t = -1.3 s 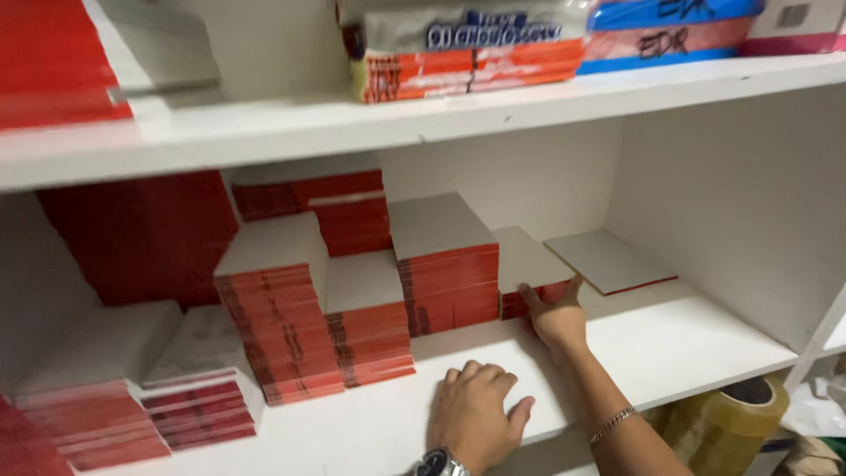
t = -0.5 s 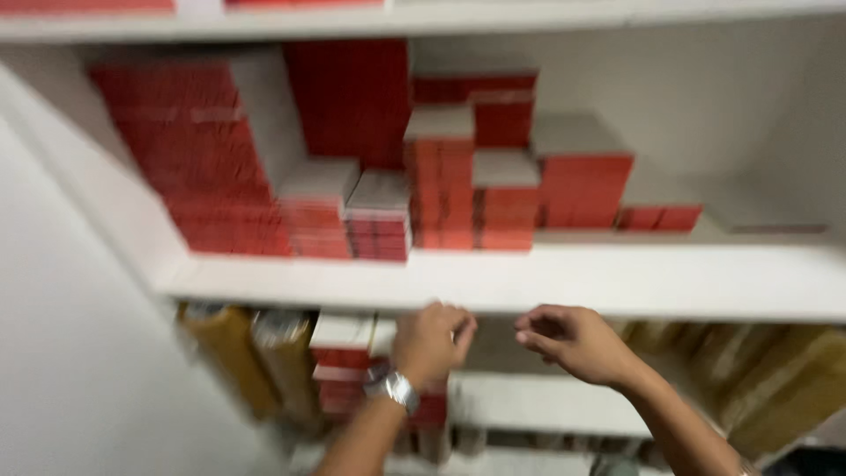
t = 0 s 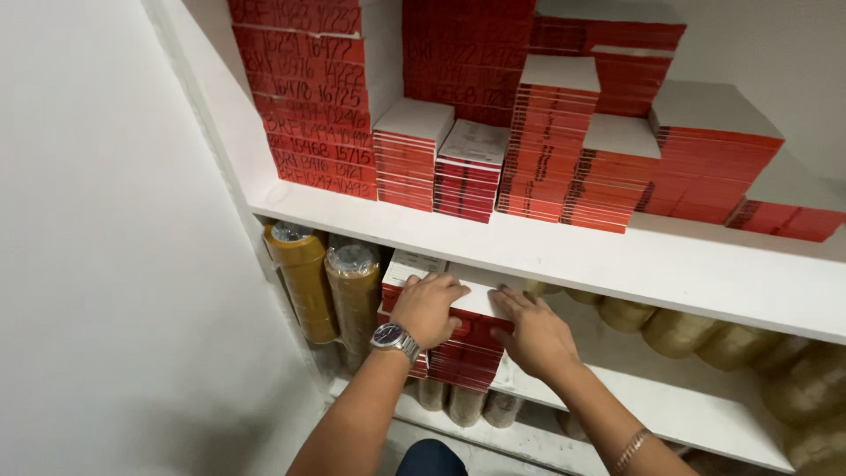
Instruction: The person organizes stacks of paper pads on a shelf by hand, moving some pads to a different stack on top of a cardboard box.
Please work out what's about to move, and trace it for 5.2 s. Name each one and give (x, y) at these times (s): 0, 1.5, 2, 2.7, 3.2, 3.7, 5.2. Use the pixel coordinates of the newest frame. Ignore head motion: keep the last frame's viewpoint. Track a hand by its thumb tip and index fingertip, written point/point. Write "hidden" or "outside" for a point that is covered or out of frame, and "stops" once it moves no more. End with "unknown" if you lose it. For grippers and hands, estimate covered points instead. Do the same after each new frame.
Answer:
white paper pad with red spine: (478, 291) (749, 417) outside (801, 178) (790, 172) (792, 166) (792, 181)
left hand: (457, 322)/(466, 294) (688, 416)/(658, 355) (834, 314)/(775, 235) (706, 286)/(703, 276) (706, 286)/(701, 279) (707, 288)/(703, 280) (578, 307)/(572, 309)
right hand: (495, 335)/(494, 296) (764, 451)/(802, 404) outside (795, 205)/outside (782, 189)/outside (785, 182)/outside (629, 302)/(622, 291)

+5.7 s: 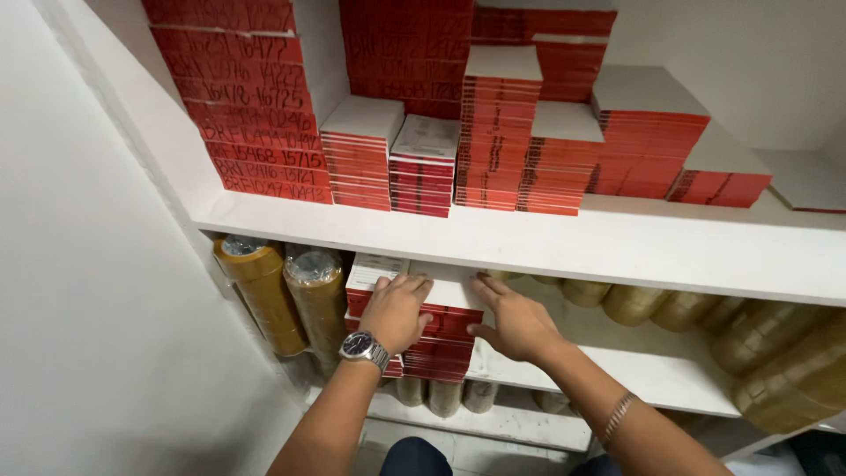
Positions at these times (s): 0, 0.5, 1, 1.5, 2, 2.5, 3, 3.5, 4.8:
white paper pad with red spine: (448, 287) (443, 289) (450, 289) (631, 326) outside outside (752, 155) (744, 148) (742, 157)
left hand: (428, 316)/(431, 285) (431, 306)/(424, 298) (415, 316)/(442, 297) (576, 327)/(605, 315) (788, 357)/outside (655, 305)/(661, 263) (655, 301)/(659, 260) (652, 302)/(659, 262) (632, 307)/(625, 295)
right hand: (470, 330)/(473, 286) (464, 308)/(463, 292) (491, 319)/(473, 301) (649, 326)/(672, 300) outside/(840, 346) outside (757, 187)/(822, 185) (747, 171)/(796, 179) (645, 300)/(638, 287)

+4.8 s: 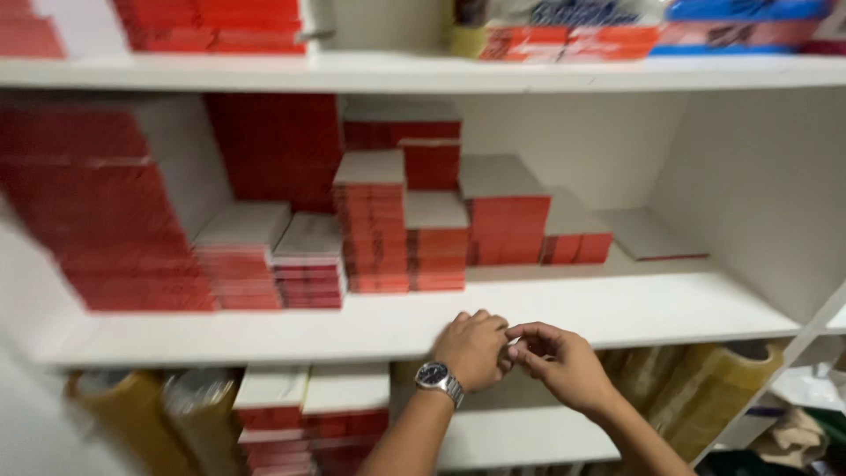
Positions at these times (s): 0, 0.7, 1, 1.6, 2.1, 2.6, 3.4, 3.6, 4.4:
white paper pad with red spine: (348, 389) (348, 389) (342, 386) (340, 382) (388, 395) (594, 399) (690, 296) (653, 219) (572, 210)
left hand: (507, 358)/(502, 348) (347, 406)/(351, 383) (346, 411)/(339, 398) (327, 410)/(339, 395) (350, 414)/(375, 389) (506, 403)/(538, 379) (506, 355)/(503, 334) (507, 362)/(502, 330) (506, 363)/(501, 332)
right hand: (512, 351)/(506, 339) (377, 413)/(373, 373) (373, 407)/(367, 380) (384, 397)/(380, 388) (440, 398)/(434, 389) (625, 390)/(603, 363) (685, 302)/(700, 313) (639, 228)/(697, 195) (577, 229)/(614, 235)

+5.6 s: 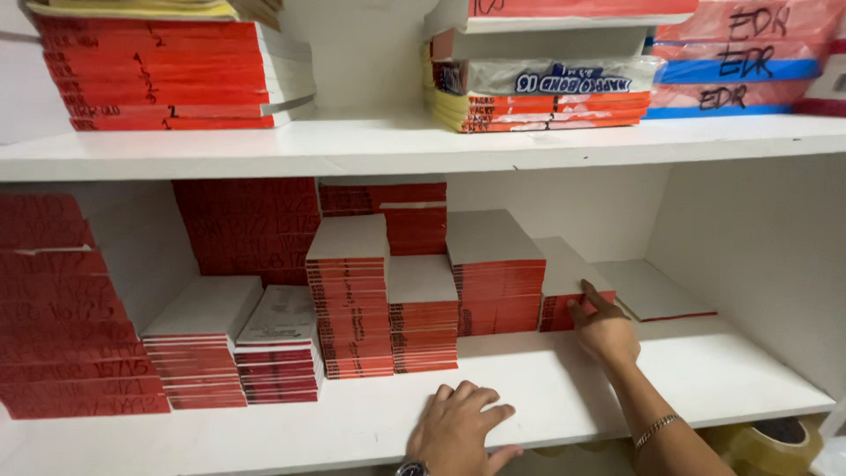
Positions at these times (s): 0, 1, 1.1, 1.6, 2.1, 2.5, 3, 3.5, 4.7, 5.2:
white paper pad with red spine: outside outside outside outside outside outside outside outside (586, 277) (574, 266)
left hand: (519, 451)/(511, 412) (503, 460)/(500, 452) outside outside outside outside outside outside (516, 427)/(513, 404) (514, 431)/(511, 410)
right hand: (575, 298)/(585, 280) (505, 388)/(511, 375) (507, 391)/(511, 380) (504, 393)/(506, 390) (505, 396)/(505, 391) outside outside outside (635, 297)/(628, 297) (618, 284)/(615, 286)

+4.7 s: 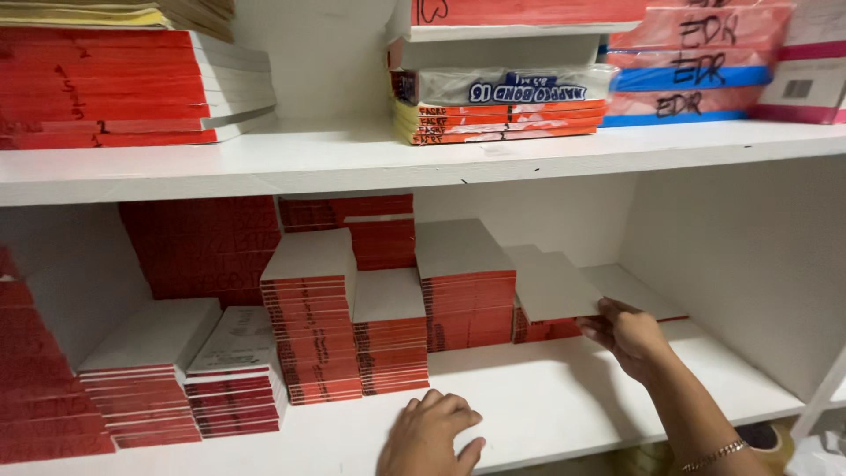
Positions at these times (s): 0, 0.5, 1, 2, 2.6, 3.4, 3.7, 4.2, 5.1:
white paper pad with red spine: (555, 284) (544, 273) (542, 270) (545, 279) stops
left hand: (483, 444)/(481, 420) (482, 447)/(480, 425) (483, 446)/(481, 418) (485, 441)/(485, 441) outside outside outside outside outside
right hand: (603, 304)/(597, 303) (585, 291)/(583, 293) (544, 313)/(555, 289) (516, 435)/(509, 409) outside outside outside outside outside

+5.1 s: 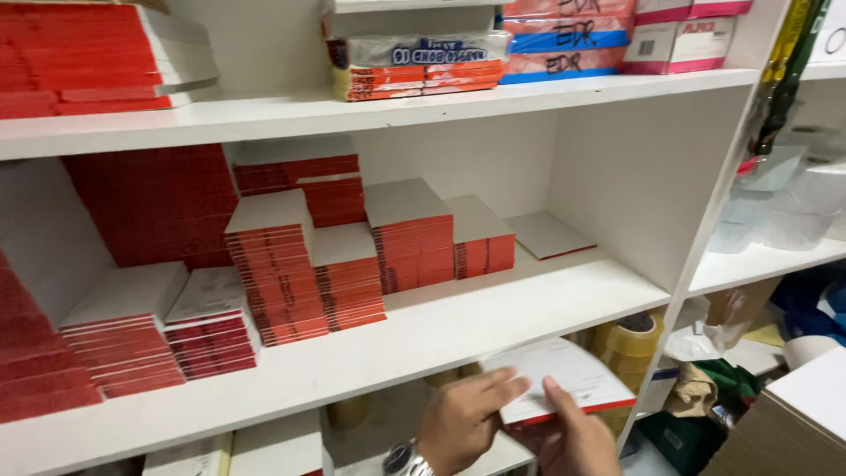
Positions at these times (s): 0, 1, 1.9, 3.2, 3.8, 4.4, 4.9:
printed form pad with red spine: (555, 379) (497, 230) (479, 219) (475, 216) (482, 219) stops
left hand: (492, 405)/(528, 383) (468, 351)/(458, 331) (467, 351)/(460, 331) (468, 352)/(461, 331) (471, 346)/(463, 327) (464, 389)/(460, 396) outside/(298, 434)
right hand: (546, 383)/(534, 375) (494, 249)/(494, 251) (488, 237)/(502, 240) (484, 235)/(517, 229) (467, 297)/(475, 283) (461, 314)/(466, 310) (460, 314)/(467, 311)

